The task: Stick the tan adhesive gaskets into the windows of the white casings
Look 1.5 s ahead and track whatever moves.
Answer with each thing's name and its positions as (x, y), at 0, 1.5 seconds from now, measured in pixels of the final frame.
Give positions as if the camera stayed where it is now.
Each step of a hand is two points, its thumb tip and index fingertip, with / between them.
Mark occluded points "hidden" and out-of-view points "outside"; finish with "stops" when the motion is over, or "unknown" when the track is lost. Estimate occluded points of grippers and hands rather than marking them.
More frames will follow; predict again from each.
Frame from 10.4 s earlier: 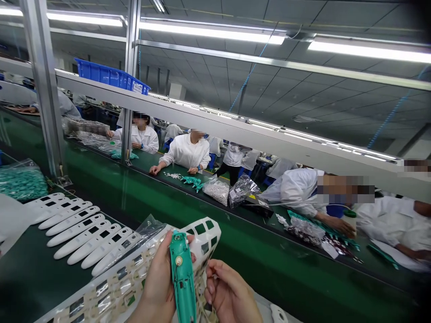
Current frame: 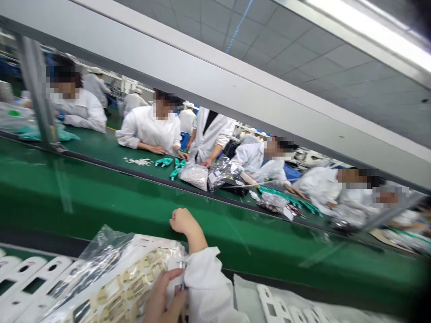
partly used sheet of tan gaskets: (178, 294) (184, 315)

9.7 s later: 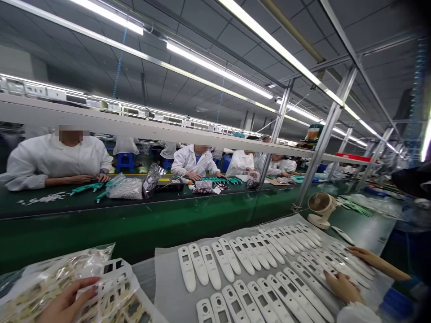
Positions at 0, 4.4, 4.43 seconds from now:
left hand: (97, 278)/(97, 280) (90, 289)/(97, 281) (90, 288)/(96, 281)
right hand: (263, 298)/(247, 290) outside outside

